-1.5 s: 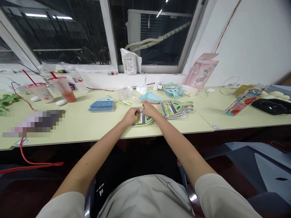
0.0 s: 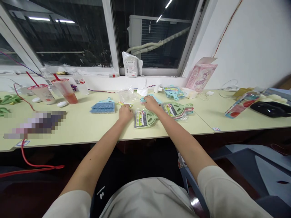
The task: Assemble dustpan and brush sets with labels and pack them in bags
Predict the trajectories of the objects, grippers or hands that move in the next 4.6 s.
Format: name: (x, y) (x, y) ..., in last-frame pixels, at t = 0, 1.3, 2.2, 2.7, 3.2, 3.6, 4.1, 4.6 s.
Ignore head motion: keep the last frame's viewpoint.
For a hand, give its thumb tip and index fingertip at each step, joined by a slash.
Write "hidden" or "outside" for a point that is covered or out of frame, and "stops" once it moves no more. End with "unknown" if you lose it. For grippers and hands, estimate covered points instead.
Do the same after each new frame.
light blue dustpan: (154, 99) (149, 98) (145, 87) (142, 91) (138, 99) (139, 103) (138, 104) (134, 106)
light blue hand brush: (104, 106) (104, 106) (104, 105) (105, 100) (121, 99) (138, 98) (137, 101) (133, 104)
left hand: (129, 110)/(131, 107) (127, 109)/(129, 111) (112, 105)/(112, 107) (103, 99)/(106, 98) unknown
right hand: (146, 102)/(144, 100) (149, 94)/(148, 93) (159, 94)/(157, 95) (154, 93)/(151, 93) (153, 95)/(156, 96) (153, 96)/(154, 96) (150, 100)/(153, 97) (145, 101)/(149, 98)

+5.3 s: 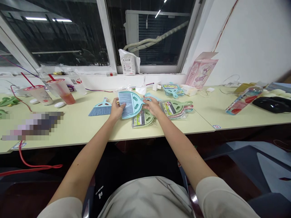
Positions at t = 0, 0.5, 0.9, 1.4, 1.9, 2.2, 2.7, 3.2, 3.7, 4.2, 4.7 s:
light blue dustpan: (131, 106) (132, 106) (131, 106) (131, 106) (132, 106) (133, 105) (135, 103) (142, 99) (140, 102) stops
light blue hand brush: (130, 104) (131, 104) (131, 104) (130, 103) (131, 104) (132, 103) (134, 101) (140, 97) (139, 101) stops
yellow printed label card: (123, 104) (123, 104) (123, 104) (123, 104) (123, 104) (123, 104) (123, 104) (123, 104) (123, 103) (124, 105) (135, 102)
left hand: (126, 104)/(122, 99) (126, 105)/(122, 100) (126, 105)/(122, 99) (125, 104)/(121, 99) (125, 105)/(122, 100) (124, 102)/(123, 99) (128, 102)/(126, 104) (129, 112)/(127, 108) (128, 111)/(126, 111) (125, 102)/(124, 102) (134, 110)/(136, 110)
right hand: (142, 100)/(145, 99) (142, 100)/(145, 99) (143, 100)/(146, 99) (141, 101)/(144, 99) (141, 101)/(145, 100) (143, 99)/(146, 98) (144, 97)/(145, 98) (151, 95)/(151, 96) (149, 96)/(150, 98) stops

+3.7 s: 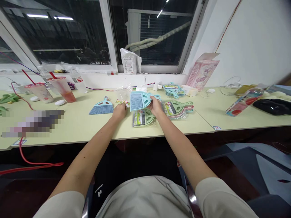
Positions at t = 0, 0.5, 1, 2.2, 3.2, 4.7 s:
light blue dustpan: (141, 102) (141, 102) (141, 102) (142, 99) (143, 97) (135, 102)
yellow printed label card: (124, 102) (124, 104) (136, 102) (138, 97) (140, 95) (130, 102)
clear plastic bag: (124, 94) (124, 94) (124, 94) (124, 94) (125, 97) (130, 108)
left hand: (128, 110)/(126, 110) (126, 101)/(124, 102) (135, 109)/(137, 109) (119, 100)/(119, 95) (119, 103)/(118, 100) (126, 102)/(126, 100)
right hand: (150, 96)/(150, 97) (149, 96)/(150, 97) (148, 96)/(149, 97) (152, 95)/(151, 96) (154, 94)/(153, 95) (143, 95)/(143, 97)

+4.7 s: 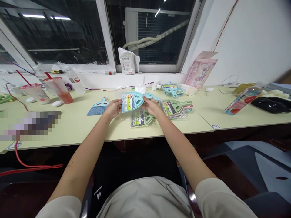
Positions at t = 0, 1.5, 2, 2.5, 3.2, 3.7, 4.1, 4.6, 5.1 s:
light blue dustpan: (134, 102) (127, 100) (127, 100) (127, 100) (123, 99) (123, 101) stops
light blue hand brush: (133, 101) (127, 98) (127, 98) (126, 98) (123, 97) (122, 99) stops
yellow printed label card: (129, 102) (122, 100) (122, 100) (122, 100) (118, 99) (118, 100) stops
clear plastic bag: (129, 108) (129, 111) (129, 111) (128, 111) (141, 100) (147, 97) stops
left hand: (124, 102)/(124, 100) (118, 99)/(118, 98) (118, 100)/(118, 99) (118, 99)/(117, 98) (114, 99)/(114, 97) (113, 99)/(113, 95) (113, 100)/(113, 95) (113, 100)/(113, 97) (111, 101)/(111, 97)
right hand: (141, 95)/(142, 97) (140, 110)/(145, 110) (139, 109)/(144, 111) (138, 109)/(141, 110) (153, 96)/(156, 97) (160, 93)/(163, 95) (159, 93)/(162, 95) (159, 92)/(162, 95) (157, 94)/(160, 95)

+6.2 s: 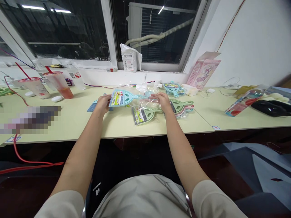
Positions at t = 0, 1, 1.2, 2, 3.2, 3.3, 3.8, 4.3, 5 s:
light blue dustpan: (122, 99) (131, 100) (132, 100) (136, 103) (135, 103) (134, 105) (133, 111) (136, 114) (137, 111)
light blue hand brush: (122, 98) (130, 99) (131, 99) (135, 101) (134, 103) (133, 104) (133, 110) (135, 113) (137, 110)
yellow printed label card: (117, 99) (126, 100) (127, 100) (131, 103) (130, 103) (129, 105) (129, 108) (132, 110) (136, 105)
clear plastic bag: (146, 99) (141, 102) (142, 101) (139, 103) (135, 104) (133, 105) (133, 111) (135, 115) (137, 113)
left hand: (113, 98)/(114, 96) (121, 99)/(122, 96) (122, 100)/(123, 96) (125, 102)/(126, 101) (122, 102)/(121, 101) (122, 103)/(121, 101) (125, 103)/(128, 102) (127, 101)/(131, 101) (128, 103)/(128, 101)
right hand: (155, 96)/(158, 97) (155, 99)/(153, 96) (154, 100)/(152, 96) (150, 98)/(151, 97) (149, 99)/(152, 98) (149, 101)/(151, 98) (144, 105)/(146, 107) (136, 105)/(134, 97) (142, 101)/(145, 98)

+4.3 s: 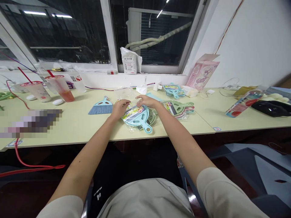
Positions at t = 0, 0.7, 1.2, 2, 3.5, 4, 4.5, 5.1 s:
light blue dustpan: (137, 116) (138, 113) (140, 113) (139, 110) (140, 111) (137, 108) (137, 107) (147, 114)
light blue hand brush: (136, 115) (138, 112) (139, 112) (138, 109) (139, 111) (137, 107) (137, 106) (147, 113)
yellow printed label card: (133, 112) (137, 108) (138, 108) (137, 105) (139, 106) (137, 102) (136, 102) (142, 114)
clear plastic bag: (136, 117) (138, 115) (139, 115) (138, 112) (139, 113) (137, 110) (137, 109) (147, 115)
left hand: (128, 104)/(132, 103) (130, 105)/(129, 103) (128, 103)/(129, 106) (128, 104)/(127, 103) (127, 107)/(132, 106) (125, 101)/(125, 101) (125, 99)/(123, 101) (129, 103)/(129, 104)
right hand: (137, 107)/(135, 99) (143, 103)/(146, 100) unknown

